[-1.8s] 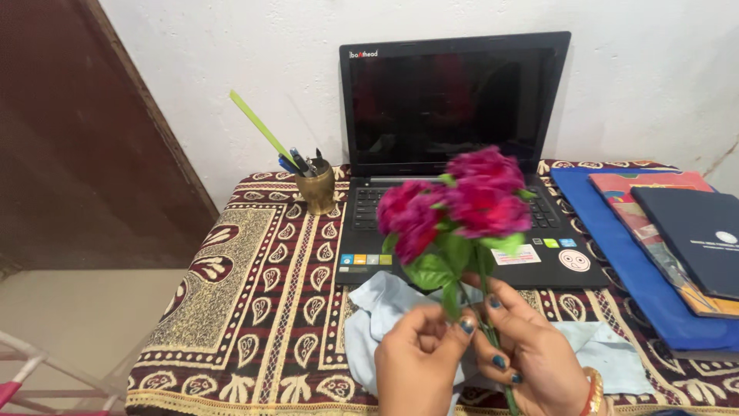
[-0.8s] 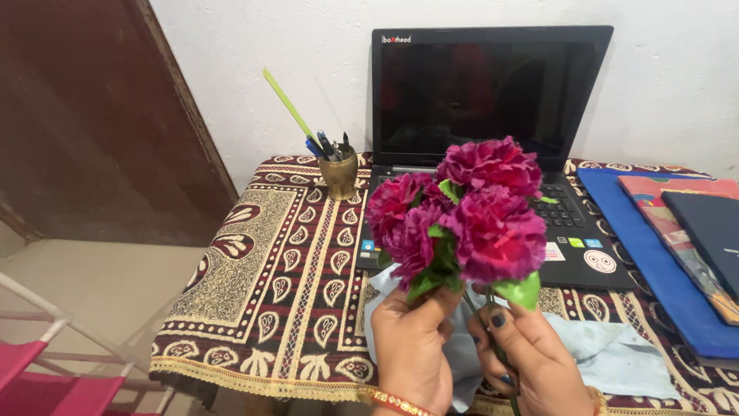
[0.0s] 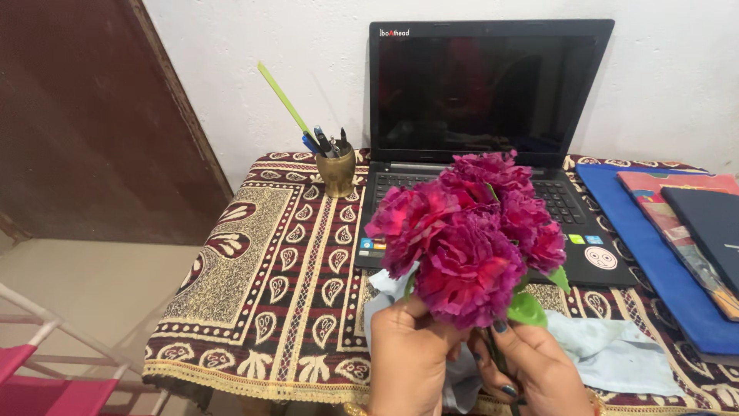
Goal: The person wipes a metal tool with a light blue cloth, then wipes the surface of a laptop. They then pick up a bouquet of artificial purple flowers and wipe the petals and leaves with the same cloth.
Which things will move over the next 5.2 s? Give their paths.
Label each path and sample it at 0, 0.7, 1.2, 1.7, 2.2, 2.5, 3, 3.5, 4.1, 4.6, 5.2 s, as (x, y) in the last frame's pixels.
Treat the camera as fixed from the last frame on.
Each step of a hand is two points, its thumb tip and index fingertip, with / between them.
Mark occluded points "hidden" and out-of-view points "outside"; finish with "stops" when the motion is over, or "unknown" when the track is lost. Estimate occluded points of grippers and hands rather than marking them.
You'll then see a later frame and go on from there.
bouquet of artificial purple flowers: (468, 245) (476, 235) (473, 237) (472, 238) (471, 238) (461, 238) (471, 242) (461, 270) (481, 283) (486, 293) (483, 290)
left hand: (472, 316)/(468, 302) (434, 296)/(455, 292) (433, 301)/(447, 291) (433, 305)/(447, 288) (421, 303)/(438, 285) (457, 319)/(452, 291) (449, 318)/(447, 302) (441, 319)/(442, 306) (460, 333)/(456, 325) (450, 348)/(459, 327) (453, 343)/(456, 333)
right hand: (503, 328)/(480, 321) (513, 319)/(500, 284) (512, 319)/(487, 322) (513, 319)/(486, 327) (513, 317)/(486, 327) (509, 324)/(486, 337) (508, 329)/(488, 314) (481, 353)/(480, 331) (517, 318)/(480, 315) (518, 321)/(489, 316) (510, 320)/(483, 318)

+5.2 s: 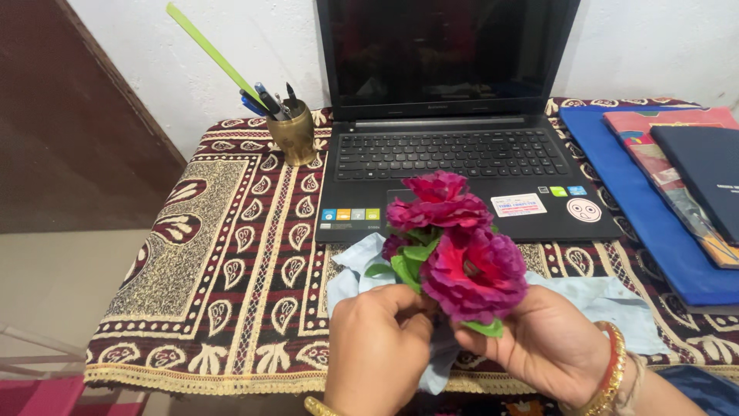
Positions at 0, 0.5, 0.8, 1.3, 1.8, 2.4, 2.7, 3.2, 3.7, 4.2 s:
bouquet of artificial purple flowers: (454, 254) (444, 239) (435, 238) (453, 234) (470, 225) (502, 201) (500, 199) (485, 197) (495, 208) (493, 204)
left hand: (422, 317)/(425, 305) (424, 310)/(425, 296) (419, 306)/(420, 293) (452, 310)/(449, 305) (450, 309)/(440, 287) (461, 323)/(453, 305) (468, 323)/(449, 297) (482, 327)/(457, 304) (498, 348)/(473, 320) (483, 337)/(460, 310)
right hand: (486, 284)/(456, 284) (498, 275)/(466, 271) (461, 296)/(433, 283) (476, 282)/(458, 278) (481, 288)/(474, 267) (517, 253)/(499, 247) (505, 258)/(483, 257) (512, 255)/(488, 271) (519, 250)/(507, 260) (517, 249)/(500, 250)

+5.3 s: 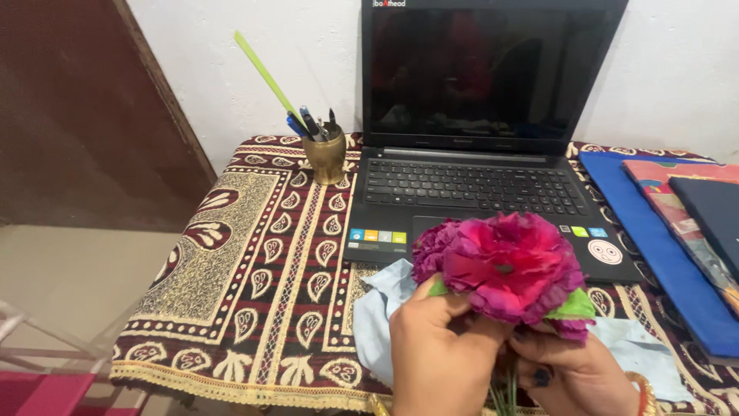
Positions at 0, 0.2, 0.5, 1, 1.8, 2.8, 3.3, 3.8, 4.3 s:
bouquet of artificial purple flowers: (499, 275) (494, 275) (499, 280) (498, 285) (526, 280) (470, 281) (547, 240) (493, 252) (469, 273)
light blue cloth: (381, 312) (381, 312) (381, 312) (381, 312) (381, 312) (381, 312) (478, 334) (336, 260) (350, 251)
left hand: (508, 309)/(509, 283) (511, 312)/(503, 277) (502, 317)/(503, 291) (494, 327)/(494, 295) (488, 317)/(453, 252) (437, 314)/(432, 278) (456, 350)/(419, 282) (353, 277)/(300, 225) (365, 301)/(350, 231)
right hand: (518, 338)/(506, 301) (519, 344)/(508, 304) (511, 342)/(507, 313) (497, 343)/(502, 265) (516, 328)/(521, 269) (502, 349)/(495, 307) (539, 309)/(528, 294) (537, 323)/(528, 286) (535, 337)/(512, 303)

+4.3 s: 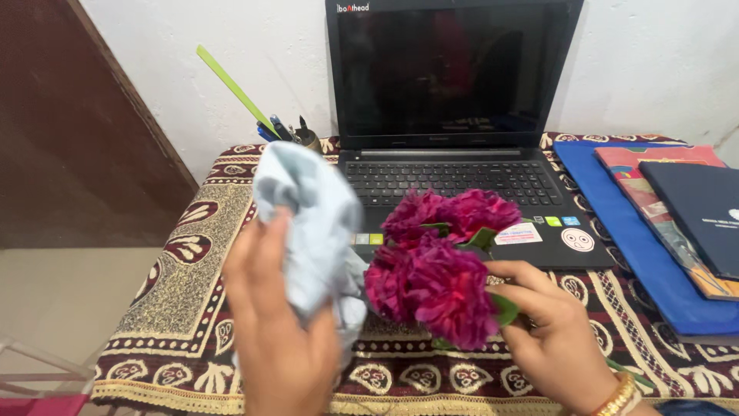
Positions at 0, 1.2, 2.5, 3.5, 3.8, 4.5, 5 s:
bouquet of artificial purple flowers: (441, 263) (464, 267) (475, 285) (489, 267) (477, 265) (472, 217) (464, 208)
light blue cloth: (312, 248) (322, 250) (326, 258) (374, 279) (338, 286) (414, 301) (421, 291)
left hand: (332, 298)/(310, 229) (338, 301)/(316, 232) (333, 311)/(333, 256) (358, 319)/(364, 285) (334, 299)/(316, 281) (401, 327)/(407, 300) (404, 353)/(412, 306)
right hand: (507, 321)/(482, 290) (506, 321)/(510, 303) (505, 318)/(497, 300) (503, 309)/(501, 269) (522, 299)/(496, 251) (519, 291)/(513, 256) (518, 287)/(508, 254)

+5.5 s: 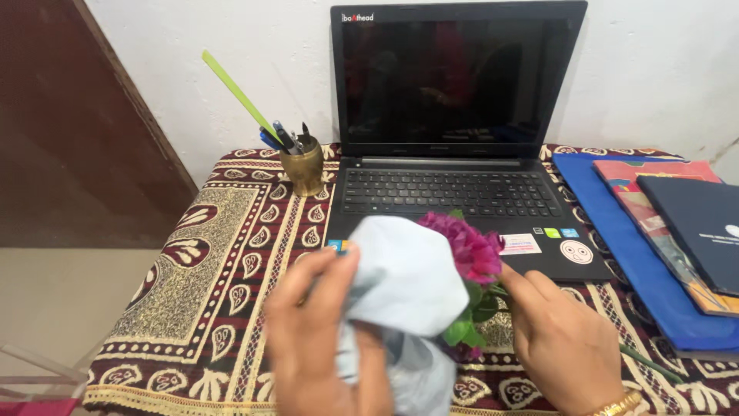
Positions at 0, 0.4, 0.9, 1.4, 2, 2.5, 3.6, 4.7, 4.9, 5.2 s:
bouquet of artificial purple flowers: (473, 260) (463, 265) (479, 263) (458, 236) (433, 251) (433, 248) (442, 247) (414, 215) (442, 246) (441, 251)
light blue cloth: (402, 300) (396, 313) (414, 330) (339, 312) (539, 324) (516, 328) (529, 352) (485, 268) (326, 249) (349, 252)
left hand: (367, 341)/(373, 277) (355, 327)/(356, 288) (371, 341)/(389, 293) (328, 349)/(341, 299) (471, 327)/(492, 302) (440, 352)/(480, 328) (459, 379)/(491, 358) (429, 332)/(447, 303) (339, 297)/(348, 266) (338, 300)/(334, 245)
right hand: (518, 308)/(501, 269) (499, 305)/(505, 253) (516, 311)/(517, 287) (504, 287)/(501, 276) (482, 291)/(482, 275) (486, 305)/(484, 279) (480, 303)/(478, 273) (476, 314)/(468, 286) (486, 307)/(481, 274) (485, 295)/(478, 280)

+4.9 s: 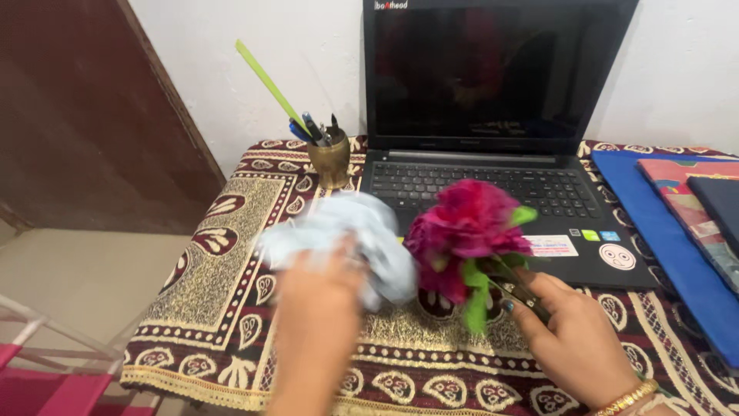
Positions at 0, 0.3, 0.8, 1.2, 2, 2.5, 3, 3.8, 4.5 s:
bouquet of artificial purple flowers: (468, 243) (467, 248) (469, 251) (460, 242) (479, 239) (464, 233) (428, 256) (469, 298) (465, 296)
light blue cloth: (346, 243) (371, 247) (313, 216) (563, 319) (443, 311) (489, 317) (506, 311) (396, 277) (319, 267)
left hand: (360, 293)/(369, 261) (358, 297)/(355, 239) (309, 278)/(312, 225) (517, 382)/(537, 355) (376, 317)/(400, 274) (420, 352)/(467, 313) (450, 359)/(492, 317) (359, 293)/(358, 245) (310, 274)/(303, 225)
right hand: (514, 309)/(509, 273) (514, 296)/(507, 281) (523, 306)/(523, 277) (528, 297)/(518, 272) (526, 310)/(505, 274) (521, 304)/(521, 270) (523, 309)/(530, 294) (520, 313)/(500, 280) (500, 319)/(505, 257)

